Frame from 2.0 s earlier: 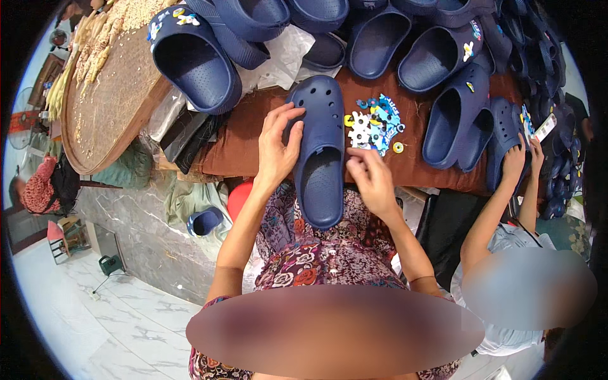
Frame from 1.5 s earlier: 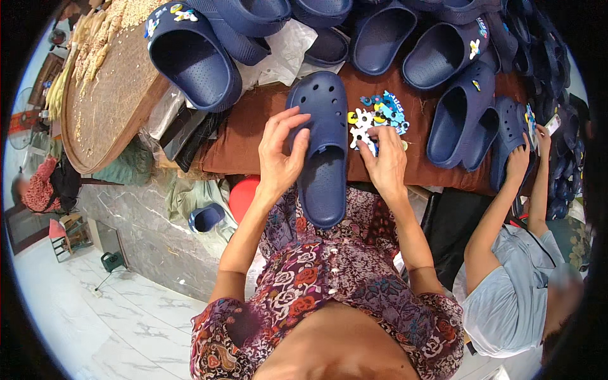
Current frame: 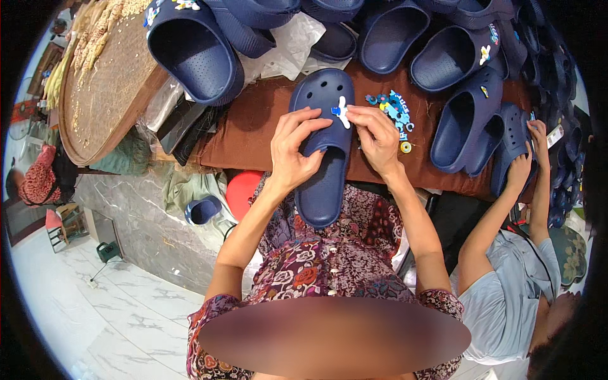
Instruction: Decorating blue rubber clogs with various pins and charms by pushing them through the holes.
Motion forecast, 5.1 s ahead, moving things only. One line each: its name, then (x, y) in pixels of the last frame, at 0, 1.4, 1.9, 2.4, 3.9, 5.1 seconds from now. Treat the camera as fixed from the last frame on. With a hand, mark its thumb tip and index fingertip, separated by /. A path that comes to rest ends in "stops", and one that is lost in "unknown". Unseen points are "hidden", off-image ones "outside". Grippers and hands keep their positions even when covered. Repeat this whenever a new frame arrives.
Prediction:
small pink and teal charm: (371, 99) (370, 99) (368, 93) (343, 89) (343, 90) hidden
left hand: (320, 145)/(327, 122) (319, 154)/(325, 127) (309, 124)/(318, 115) (332, 93)/(335, 82) (339, 93)/(332, 79) (332, 82)/(331, 73)
right hand: (355, 122)/(350, 114) (376, 105)/(378, 96) (372, 95)/(373, 91) (347, 88)/(346, 85) (350, 88)/(349, 77) (334, 86)/(336, 76)

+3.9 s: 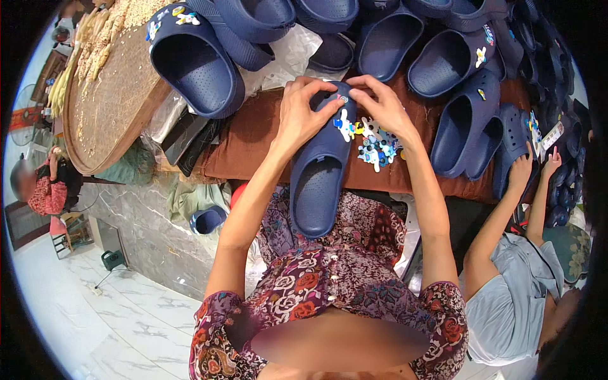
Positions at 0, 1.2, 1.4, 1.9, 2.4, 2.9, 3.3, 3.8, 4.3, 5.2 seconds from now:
blue flower charm: hidden hidden hidden hidden hidden hidden hidden (381, 104) (385, 104) (317, 102)
left hand: (337, 102)/(331, 89) (330, 92)/(329, 83) (326, 91)/(325, 83) (324, 98)/(325, 87) (329, 92)/(321, 77) (329, 94)/(326, 78) (323, 93)/(326, 86) (320, 91)/(325, 87) (291, 100)/(295, 93) (307, 99)/(311, 93)
right hand: (348, 96)/(347, 86) (333, 95)/(334, 85) (335, 96)/(334, 86) (344, 91)/(343, 84) (344, 92)/(342, 85) (343, 91)/(341, 85) (357, 92)/(353, 86) (390, 102)/(387, 96) (392, 109)/(393, 103) (325, 111)/(328, 104)

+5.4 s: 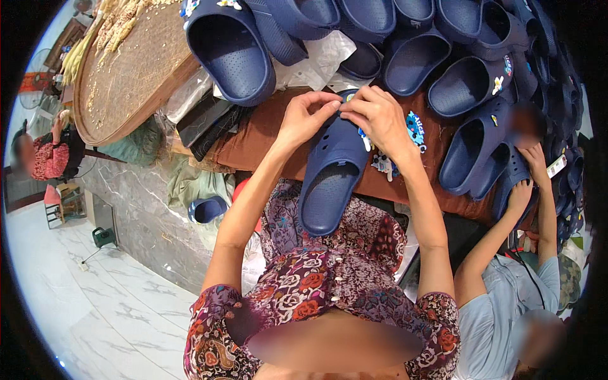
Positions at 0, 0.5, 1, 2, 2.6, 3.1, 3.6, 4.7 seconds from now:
blue lettered banner charm: hidden hidden hidden hidden hidden (419, 127) (410, 113) (328, 139)
left hand: (334, 104)/(337, 101) (338, 109)/(338, 101) (340, 106)/(339, 98) (338, 108)/(338, 99) (329, 104)/(333, 98) (320, 107)/(324, 99) (316, 106)/(320, 99) (324, 133)/(326, 127)
right hand: (345, 118)/(345, 108) (372, 109)/(372, 101) (370, 109)/(372, 98) (398, 122)/(397, 111) (421, 126)/(420, 120) (419, 124)/(421, 120) (421, 118)/(416, 110) (363, 122)/(360, 114)

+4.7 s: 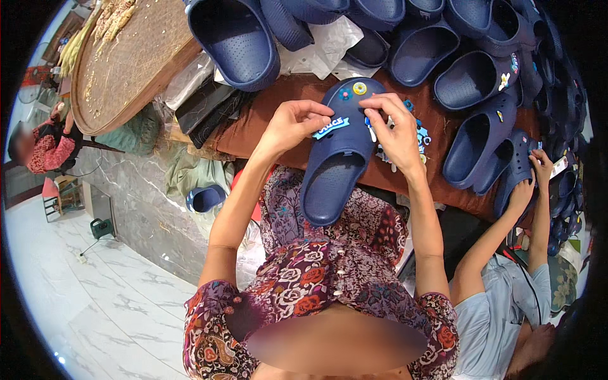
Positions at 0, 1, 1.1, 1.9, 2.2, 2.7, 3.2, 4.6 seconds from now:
navy blue rubber clog: (340, 149) (340, 150) (340, 151) (340, 151) (341, 150) (341, 151) (342, 149) (351, 122)
blue lettered banner charm: (331, 127) (332, 122) (333, 123) (333, 124) (333, 124) (332, 124) (332, 124) (419, 18)
left hand: (328, 121)/(329, 115) (327, 123)/(328, 115) (328, 124)/(329, 115) (330, 129)/(328, 122) (325, 125)/(325, 122) (325, 130)/(323, 126) (327, 132)/(327, 107) (326, 145)/(319, 93)
right hand: (368, 111)/(364, 103) (366, 112)/(362, 104) (366, 112)/(362, 104) (364, 112)/(361, 105) (366, 113)/(362, 104) (367, 113)/(363, 106) (395, 125)/(392, 117) (330, 215)/(349, 183)

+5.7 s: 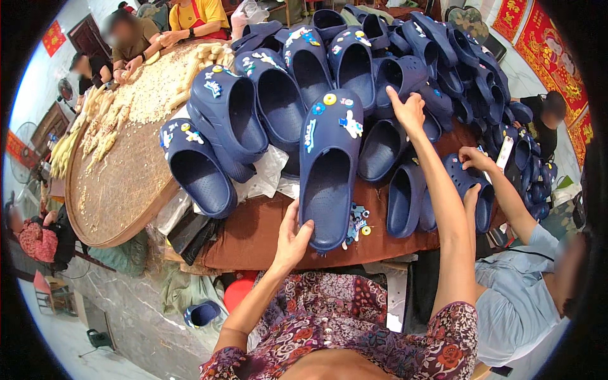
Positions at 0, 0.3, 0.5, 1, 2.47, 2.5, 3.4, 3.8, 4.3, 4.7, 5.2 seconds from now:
navy blue rubber clog: (329, 169) (330, 170) (336, 167) (352, 125) (354, 89) (354, 89) hidden hidden hidden hidden hidden
navy blue rubber clog: (399, 84) (403, 84) (422, 85) (421, 156) (321, 236) (318, 238) (307, 246) stops
blue lettered banner charm: hidden hidden hidden hidden hidden hidden hidden (359, 226) (337, 225) (321, 229) (324, 232)
left hand: (311, 222)/(304, 195) (305, 222)/(301, 196) (307, 217)/(306, 193) (323, 169)/(318, 146) (296, 177)/(293, 158) (289, 191)/(286, 171) (288, 231)/(285, 216) (283, 229)/(281, 216) stops
right hand: (387, 88)/(412, 94) (399, 90)/(418, 101) (420, 100)/(434, 106) (417, 196)/(422, 184) (339, 276)/(344, 253) (336, 278)/(339, 255) (357, 247)/(354, 240) (364, 229)/(363, 219) (337, 229)/(337, 218) (324, 236)/(324, 226) (326, 235)/(327, 232)

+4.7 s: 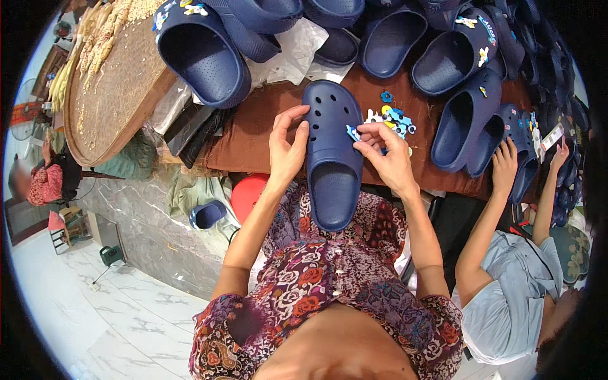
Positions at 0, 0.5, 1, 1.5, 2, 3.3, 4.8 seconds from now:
yellow ring charm: (408, 150) (408, 150) (408, 150) (408, 150) (408, 150) (403, 150) (357, 105)
right hand: (357, 145)/(359, 132) (358, 143)/(361, 140) (355, 141)/(358, 137) (361, 143)/(360, 141) (358, 158)/(358, 140) (402, 153)/(405, 142) (352, 113)/(354, 100)

